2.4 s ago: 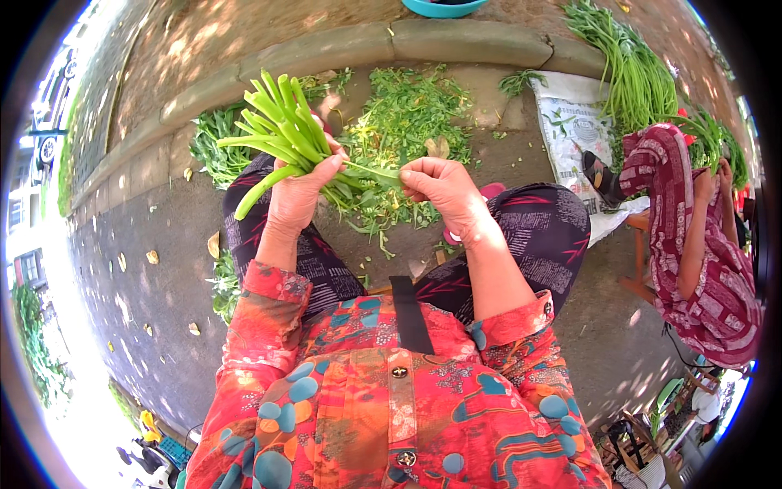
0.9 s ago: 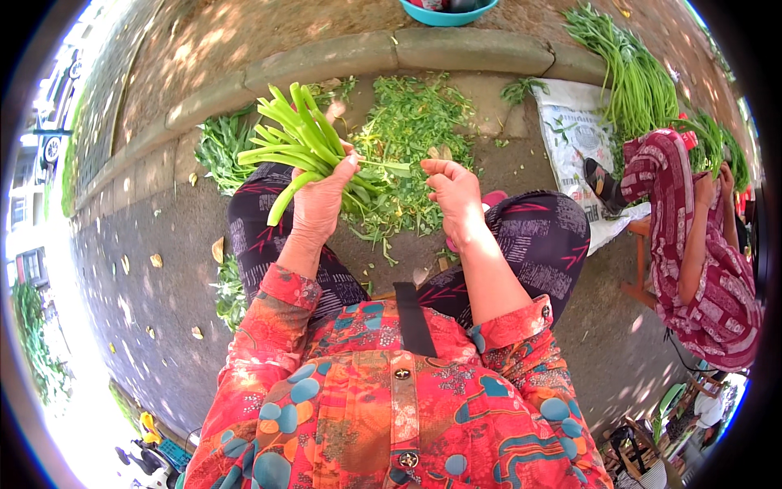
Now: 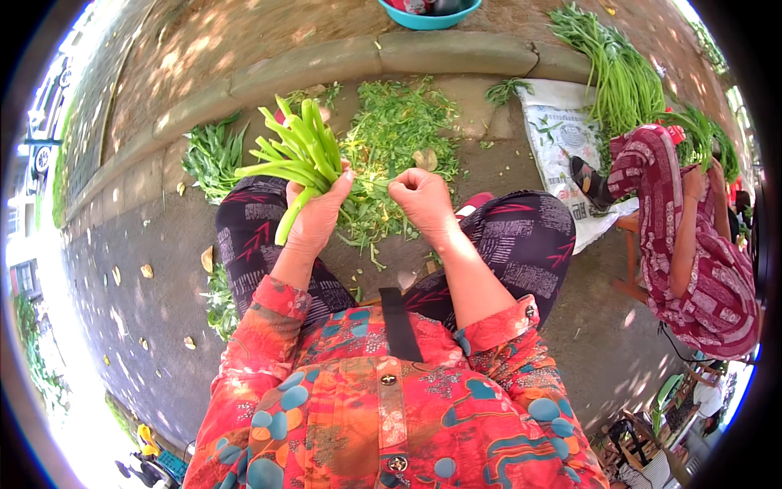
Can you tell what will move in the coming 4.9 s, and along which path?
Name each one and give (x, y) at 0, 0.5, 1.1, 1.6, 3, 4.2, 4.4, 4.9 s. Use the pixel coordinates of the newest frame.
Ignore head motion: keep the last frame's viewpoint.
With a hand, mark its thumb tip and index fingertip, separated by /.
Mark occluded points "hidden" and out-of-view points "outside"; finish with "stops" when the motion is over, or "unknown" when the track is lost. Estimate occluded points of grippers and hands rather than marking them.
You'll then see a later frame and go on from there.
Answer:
left hand: (347, 176)/(342, 162) (334, 165)/(324, 151) (343, 174)/(338, 160) (315, 154)/(339, 155) (315, 155)/(334, 160) (304, 153)/(332, 154) (299, 155)/(329, 155) (314, 156)/(338, 158)
right hand: (392, 186)/(395, 192) (417, 171)/(414, 175) (398, 178)/(391, 185) (398, 182)/(399, 190) (375, 198)/(371, 210) (400, 182)/(399, 189) (405, 178)/(404, 175) (377, 198)/(374, 191)

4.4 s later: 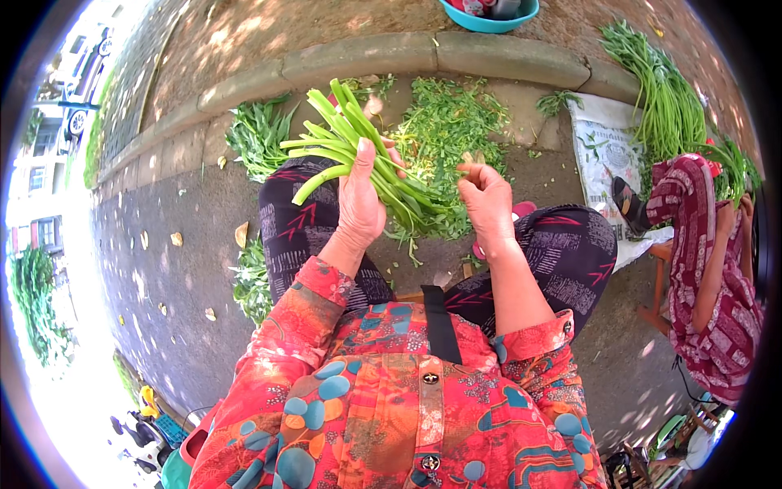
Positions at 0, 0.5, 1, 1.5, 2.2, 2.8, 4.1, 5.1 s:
bunch of green water spinach stalks: (371, 159) (381, 163) (387, 161) (400, 163) (389, 162) (400, 163) (379, 167) (387, 168)
left hand: (359, 139)/(387, 143) (374, 143)/(396, 147) (392, 149)/(407, 144) (410, 153)/(423, 153) (394, 148)/(409, 148) (407, 154)/(419, 156) (359, 135)/(377, 138) (372, 135)/(389, 139)
right hand: (458, 177)/(457, 174) (431, 192)/(428, 185) (447, 185)/(444, 186) (454, 178)/(450, 181) (445, 177)/(442, 170) (442, 184)/(438, 184) (443, 188)/(441, 188) (442, 193)/(437, 198)

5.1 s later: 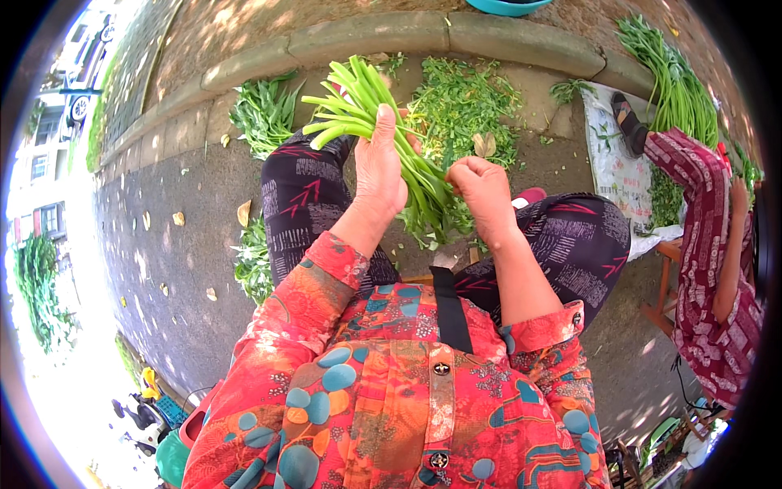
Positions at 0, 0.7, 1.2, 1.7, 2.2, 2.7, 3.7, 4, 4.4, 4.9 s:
left hand: (382, 107)/(400, 112) (378, 106)/(392, 111) (390, 110)/(405, 117) (382, 108)/(397, 114) (389, 107)/(405, 114) (393, 110)/(409, 119) (406, 116)/(423, 127) (411, 117)/(427, 128) (419, 126)/(431, 135) (410, 119)/(424, 128)
right hand: (453, 170)/(448, 176) (438, 177)/(436, 179) (438, 182)/(437, 186) (464, 162)/(461, 162) (435, 180)/(436, 177) (457, 166)/(455, 168) (441, 181)/(441, 181) (449, 176)/(447, 179) (453, 172)/(459, 174) (469, 156)/(467, 160)

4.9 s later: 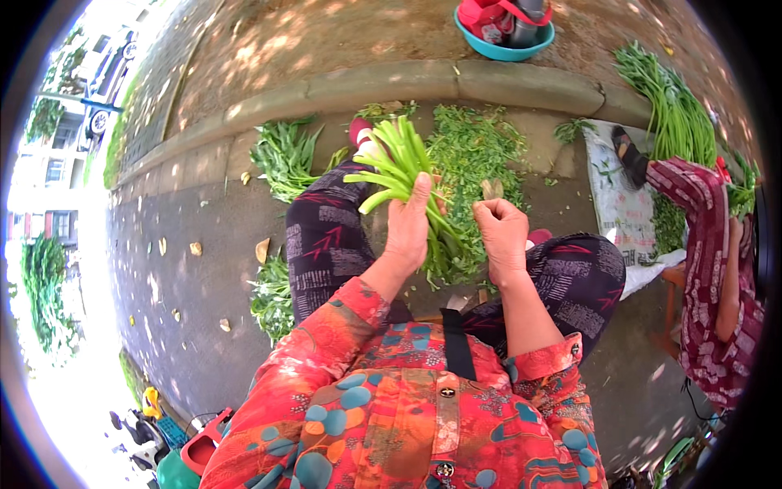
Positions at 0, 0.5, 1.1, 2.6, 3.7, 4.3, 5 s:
bunch of green water spinach stalks: (420, 196) (430, 200) (439, 209) (442, 213) (416, 202) (418, 186) (455, 202)
left hand: (424, 176)/(436, 183) (433, 180)/(443, 186) (440, 189)/(454, 197) (448, 191)/(461, 202) (411, 153)/(430, 164) (420, 157)/(429, 157) (482, 209)/(484, 195)
right hand: (476, 207)/(475, 210) (461, 210)/(458, 202) (464, 212)/(465, 212) (468, 211)/(465, 204) (553, 166)/(554, 159) (451, 217)/(468, 173) (474, 196)/(479, 191)

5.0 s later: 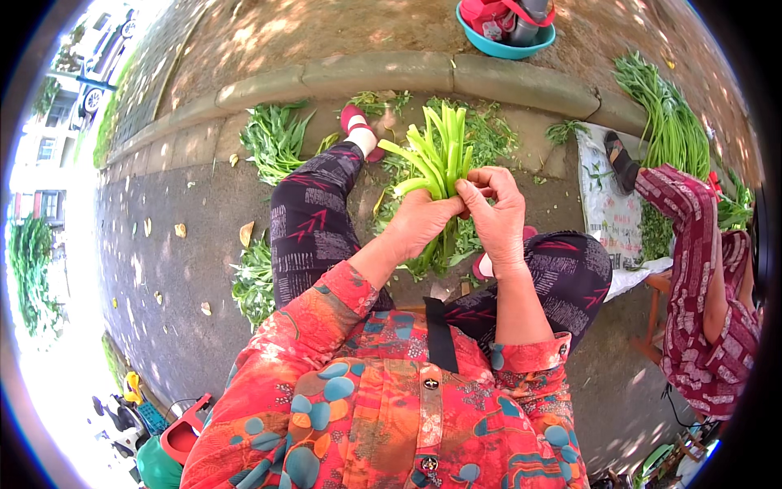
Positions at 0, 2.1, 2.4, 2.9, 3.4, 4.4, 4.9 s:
bunch of green water spinach stalks: (442, 189) (429, 164) (401, 155) (401, 153) (399, 155) (407, 158) (417, 174)
left hand: (469, 198)/(472, 184) (429, 92)/(425, 101) (378, 78)/(372, 89) (373, 83)/(367, 99) (377, 81)/(369, 99) (401, 103)/(383, 106) (424, 119)/(401, 118)
right hand: (463, 185)/(467, 180) (465, 179)/(452, 166) (441, 206)/(443, 177) (465, 194)/(463, 171) (427, 206)/(459, 160) (434, 199)/(440, 194) (431, 202)/(433, 200)

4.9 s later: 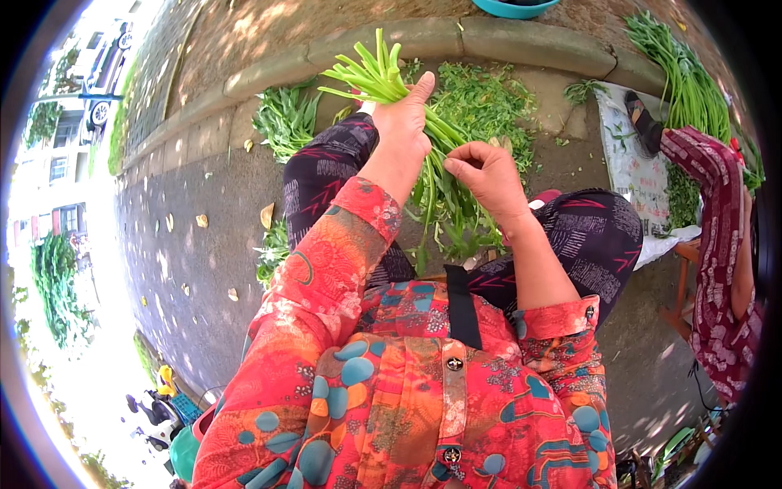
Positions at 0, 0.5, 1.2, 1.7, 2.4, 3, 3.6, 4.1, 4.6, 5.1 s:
bunch of green water spinach stalks: (431, 137) (436, 144) (461, 144) (451, 147) (392, 135) (391, 132) (385, 133) stops
left hand: (432, 79)/(409, 81) (435, 83)/(412, 83) (474, 92)/(461, 90) (463, 106)/(463, 99) (353, 81)/(353, 92) (359, 80)/(358, 90) (349, 84)/(342, 91) (337, 89)/(331, 96) (348, 88)/(340, 95) (342, 92)/(335, 98)
right hand: (448, 164)/(450, 162) (468, 145)/(465, 149) (452, 172)/(460, 134) (450, 184)/(448, 148) (496, 141)/(492, 135) (475, 149)/(473, 137) (489, 133)/(486, 134) (516, 133)/(513, 124) (459, 154)/(460, 147) (472, 144)/(469, 147)

